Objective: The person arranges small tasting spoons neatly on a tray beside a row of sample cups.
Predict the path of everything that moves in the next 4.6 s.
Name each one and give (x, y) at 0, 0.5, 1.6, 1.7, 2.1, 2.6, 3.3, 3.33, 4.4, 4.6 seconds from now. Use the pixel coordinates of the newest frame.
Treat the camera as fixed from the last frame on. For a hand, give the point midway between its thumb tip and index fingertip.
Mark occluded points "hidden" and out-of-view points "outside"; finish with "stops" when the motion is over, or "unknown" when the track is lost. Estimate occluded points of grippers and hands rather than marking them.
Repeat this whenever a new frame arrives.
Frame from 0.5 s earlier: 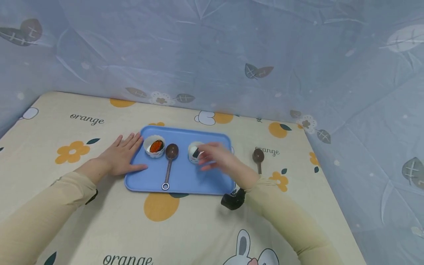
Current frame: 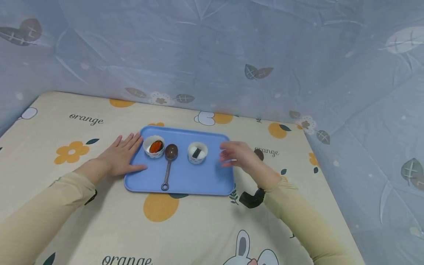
right hand: (213, 147) (234, 148) (255, 158) (255, 159) (254, 163) (252, 165) (250, 166) (250, 166) (249, 162) (248, 162)

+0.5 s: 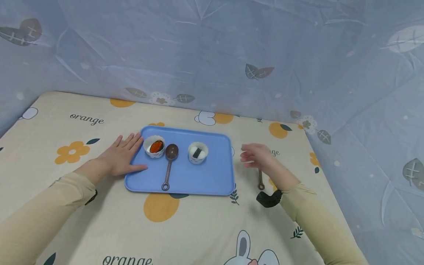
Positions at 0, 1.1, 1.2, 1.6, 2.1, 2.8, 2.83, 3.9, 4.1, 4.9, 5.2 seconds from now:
brown plastic spoon: (260, 167) (260, 167) (260, 167) (260, 167) (260, 166) (259, 167) (259, 167) (258, 164) (257, 164) (252, 161) (250, 161)
right hand: (234, 147) (255, 158) (255, 159) (254, 163) (253, 165) (250, 166) (250, 166) (249, 162) (249, 162) (244, 160) (242, 160)

